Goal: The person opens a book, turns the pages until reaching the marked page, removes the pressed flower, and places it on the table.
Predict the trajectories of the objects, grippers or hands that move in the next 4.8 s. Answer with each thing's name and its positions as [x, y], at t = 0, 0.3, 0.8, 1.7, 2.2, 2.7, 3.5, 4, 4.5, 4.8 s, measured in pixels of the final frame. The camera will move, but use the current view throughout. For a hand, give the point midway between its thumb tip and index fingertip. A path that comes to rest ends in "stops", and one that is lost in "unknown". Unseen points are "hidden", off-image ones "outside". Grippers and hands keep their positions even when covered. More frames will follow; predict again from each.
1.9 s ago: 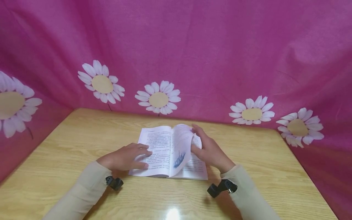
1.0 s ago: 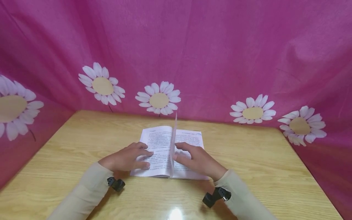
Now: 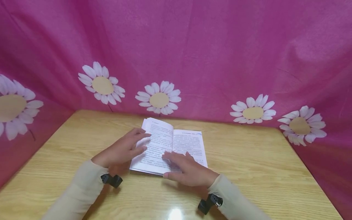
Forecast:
left hand: [152, 140] [155, 153] [154, 155] unknown

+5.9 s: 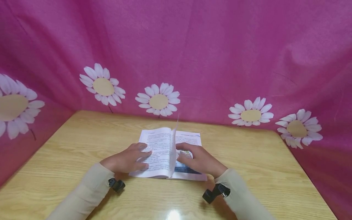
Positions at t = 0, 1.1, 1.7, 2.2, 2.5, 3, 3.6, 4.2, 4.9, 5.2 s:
left hand: [153, 156] [151, 152] [145, 137] [151, 150] [152, 154] unknown
right hand: [178, 150] [169, 159] [166, 162] [165, 163] [167, 161] [190, 149] [194, 159] [199, 157] stops

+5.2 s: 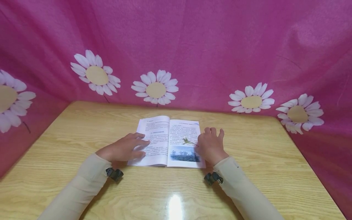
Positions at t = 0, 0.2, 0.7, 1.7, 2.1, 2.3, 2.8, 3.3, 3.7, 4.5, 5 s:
pressed flower with thin stem: [190, 142] [191, 143] [191, 143] [203, 134] [221, 134] [223, 136] [225, 138] stops
right hand: [201, 146] [201, 146] [202, 146] [213, 140] [227, 141] [231, 144] [234, 148] [233, 145] [220, 138] [202, 142] unknown

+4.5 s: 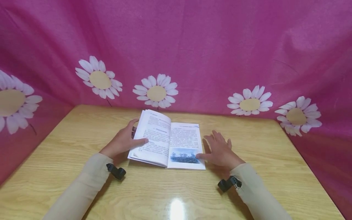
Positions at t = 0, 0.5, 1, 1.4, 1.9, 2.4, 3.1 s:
red-covered book: [169, 144] [170, 142] [181, 143] [185, 142] [186, 144] [185, 145] hidden
left hand: [148, 128] [156, 121] [180, 116] [198, 126] [203, 135] [190, 149] unknown

